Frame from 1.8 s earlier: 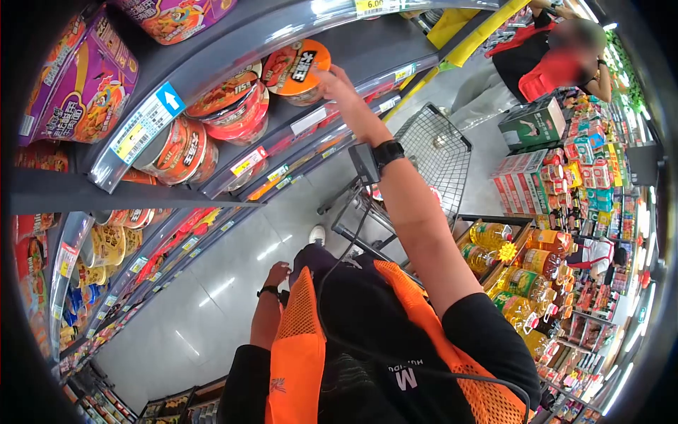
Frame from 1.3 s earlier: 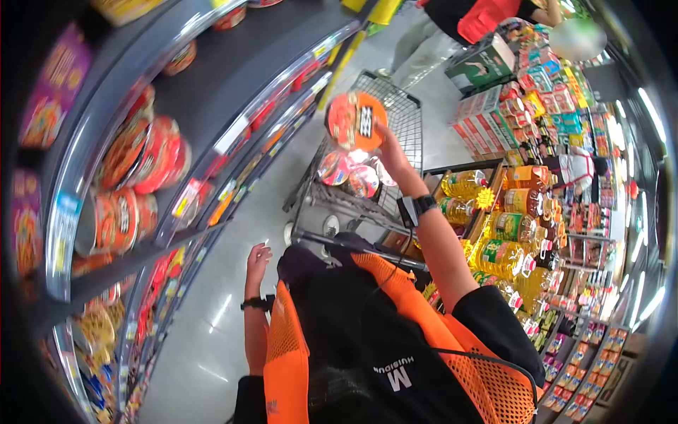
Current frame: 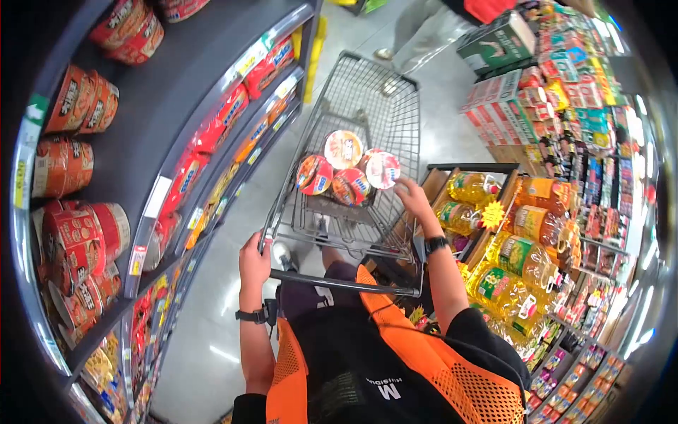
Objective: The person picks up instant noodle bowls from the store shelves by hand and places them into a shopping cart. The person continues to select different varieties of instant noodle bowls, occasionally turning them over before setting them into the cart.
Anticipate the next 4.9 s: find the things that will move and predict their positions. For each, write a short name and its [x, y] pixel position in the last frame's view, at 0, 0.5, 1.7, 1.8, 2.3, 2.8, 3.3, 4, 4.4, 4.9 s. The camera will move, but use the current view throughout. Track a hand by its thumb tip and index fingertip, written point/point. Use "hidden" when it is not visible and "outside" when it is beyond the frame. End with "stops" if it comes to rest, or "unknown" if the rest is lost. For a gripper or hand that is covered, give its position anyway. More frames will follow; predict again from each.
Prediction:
metal shopping cart: [355, 170] [341, 203] [326, 237] [328, 233] [324, 225] [319, 226] [334, 212] [339, 213] [336, 212] [325, 225]
left hand: [267, 243]/[265, 232] [264, 251]/[263, 240] [251, 280]/[246, 266] [250, 278]/[246, 265] [251, 276]/[246, 262] [251, 278]/[246, 265] [251, 277]/[247, 266] [249, 279]/[246, 267] [251, 278]/[247, 264] [245, 292]/[237, 274]
right hand: [395, 190]/[396, 183] [420, 222]/[424, 174] [510, 23]/outside [501, 42]/[483, 19] [325, 250]/[320, 224] [298, 306]/[294, 289] [317, 291]/[320, 281] [316, 295]/[319, 284] [316, 293]/[320, 282] [319, 299]/[318, 283]

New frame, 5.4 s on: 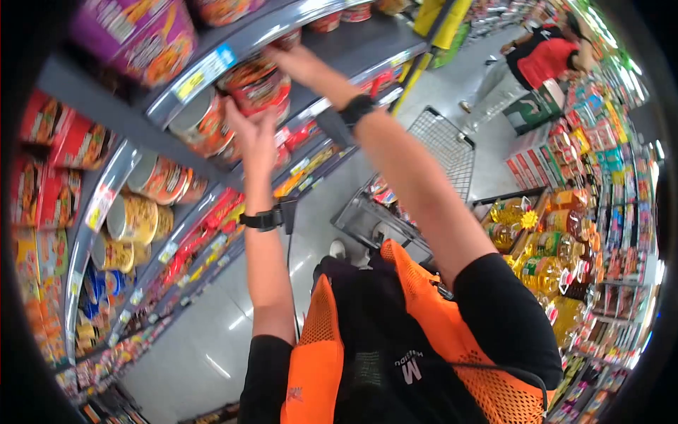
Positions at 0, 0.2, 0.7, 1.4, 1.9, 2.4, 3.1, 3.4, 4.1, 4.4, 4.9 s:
red instant noodle bowl: [254, 79] [251, 81] [419, 178] [421, 166] stops
red instant noodle bowl: [267, 106] [267, 106] [267, 106] [267, 106] [267, 106] [260, 99] [398, 172] [396, 197] [386, 190] stops
left hand: [271, 107]/[234, 100] [263, 91]/[229, 83] [412, 194]/[397, 165] [415, 174]/[402, 158] [388, 171]/[389, 167] [276, 129]/[246, 124] [387, 177]/[374, 160] [393, 201]/[378, 177] [265, 173]/[246, 161] [255, 148]/[199, 146] [258, 137]/[206, 139]
right hand: [262, 52]/[267, 44] [264, 66]/[278, 47] [429, 185]/[436, 176] [426, 173]/[432, 170] [435, 177]/[432, 175] [283, 82]/[287, 79] [411, 171]/[417, 165] [405, 199]/[410, 191] [385, 161]/[380, 154] [236, 109]/[236, 90] [213, 117]/[228, 84]

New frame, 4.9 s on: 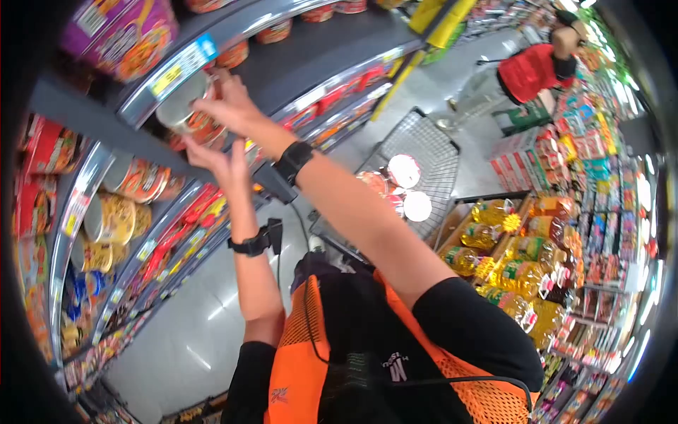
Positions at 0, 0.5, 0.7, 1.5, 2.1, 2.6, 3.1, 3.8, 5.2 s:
orange instant noodle bowl: [191, 106] [319, 138] [402, 187] [408, 221] [392, 222] stops
orange instant noodle bowl: [207, 138] [207, 138] [207, 138] [207, 138] [207, 138] [207, 138] [200, 119] [432, 210] [422, 214]
left hand: [240, 134]/[185, 135] [290, 146]/[310, 126] [379, 175]/[393, 172] [413, 215]/[413, 211] [382, 192]/[382, 181] [241, 159]/[208, 162] [228, 147]/[206, 143] [356, 229]/[359, 225] [340, 238]/[352, 226]
right hand: [193, 111]/[211, 75] [383, 187]/[399, 119] [443, 189]/[441, 161] [420, 214]/[422, 207] [419, 210]/[419, 205] [232, 115]/[238, 95] [202, 120]/[223, 96] [440, 212]/[441, 212] [440, 278]/[443, 278]

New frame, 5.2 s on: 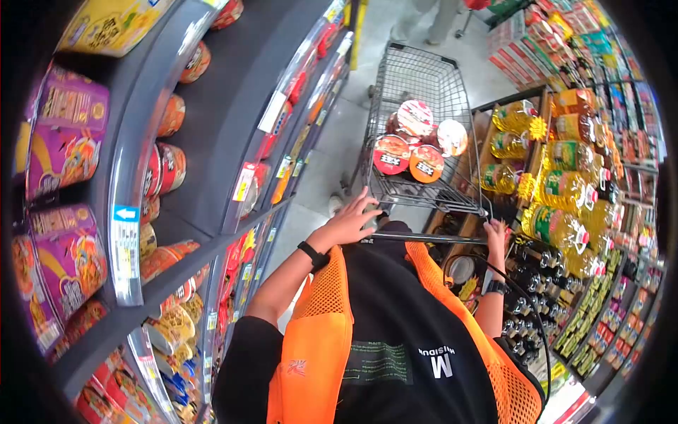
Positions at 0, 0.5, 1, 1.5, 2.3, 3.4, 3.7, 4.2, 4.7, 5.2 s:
metal shopping cart: [424, 138] [435, 147] [434, 145] [425, 148] [433, 179] [431, 197] stops
left hand: [374, 232]/[381, 215] [386, 254]/[383, 245] [378, 253]/[379, 244] [364, 244]/[369, 238] [366, 256]/[368, 251] [359, 271]/[360, 266] [357, 273]/[360, 266] [361, 258]/[363, 252] [355, 266]/[356, 260] [356, 263]/[357, 259]
right hand: [485, 224]/[488, 220] [455, 238]/[461, 231] [452, 240]/[458, 245] [432, 257]/[443, 246] [433, 266]/[439, 263] [437, 281]/[441, 280] [434, 283]/[438, 281] [439, 273]/[439, 269] [431, 282]/[433, 278] [433, 279]/[435, 276]

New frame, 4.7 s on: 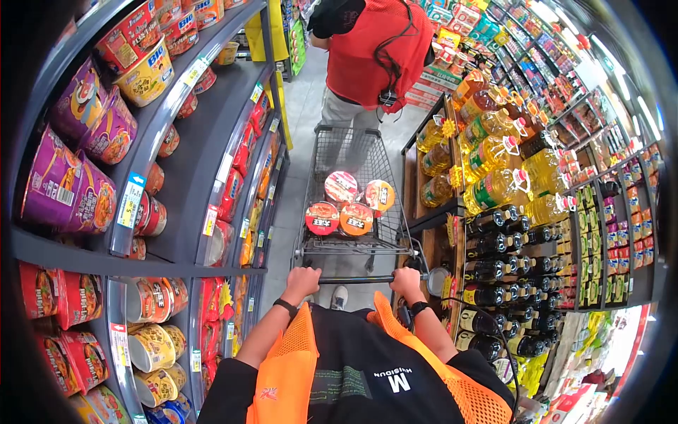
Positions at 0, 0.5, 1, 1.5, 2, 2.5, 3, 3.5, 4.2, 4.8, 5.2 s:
metal shopping cart: [353, 199] [351, 195] [350, 195] [350, 196] [348, 199] [347, 194] [346, 186] [345, 176] stops
red instant noodle bowl: [144, 213] [144, 213] [144, 213] [144, 213] [144, 213] [144, 213] [144, 213] hidden hidden [168, 201] [295, 163]
left hand: [314, 282]/[314, 277] [315, 278]/[315, 275] [315, 279]/[315, 275] [313, 281]/[314, 276] [314, 281]/[315, 276] [318, 273]/[321, 266] [268, 238]/[258, 225] [143, 216]/[135, 230] [143, 211]/[142, 213] [165, 223]/[160, 223] [267, 173]/[283, 162]
right hand: [394, 282]/[396, 279] [396, 278]/[397, 276] [395, 280]/[397, 276] [395, 281]/[396, 277] [397, 279]/[397, 275] [400, 266]/[399, 262] [400, 248]/[401, 243] [253, 190]/[244, 181] [150, 200]/[146, 196] [186, 198]/[181, 181] [315, 165]/[314, 141]

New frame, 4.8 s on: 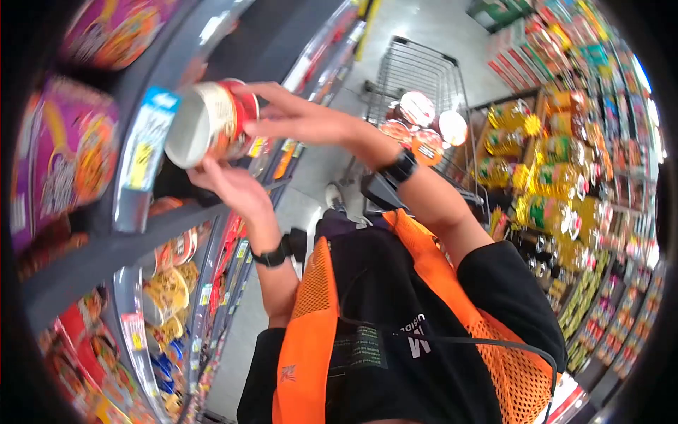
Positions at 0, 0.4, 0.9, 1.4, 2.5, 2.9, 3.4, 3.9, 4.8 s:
red instant noodle bowl: [212, 123] [408, 111] [472, 66] [429, 99] [428, 102] [428, 102] [428, 102] [428, 102] hidden
red instant noodle bowl: [184, 125] [184, 125] hidden hidden hidden hidden [359, 87] [428, 78] [453, 85]
left hand: [203, 159]/[192, 147] [366, 108]/[387, 99] [474, 58]/[454, 51] [430, 97]/[421, 94] [176, 136]/[165, 136] [166, 129]/[158, 139] [341, 97]/[321, 85] [432, 73]/[417, 66] [444, 79]/[444, 75]
right hand: [249, 129]/[240, 93] [438, 131]/[441, 96] [479, 69]/[481, 66] [428, 96]/[430, 98] [307, 52]/[293, 42] [183, 115]/[184, 96] [378, 89]/[389, 63] [498, 175]/[503, 169] [478, 207]/[478, 200]

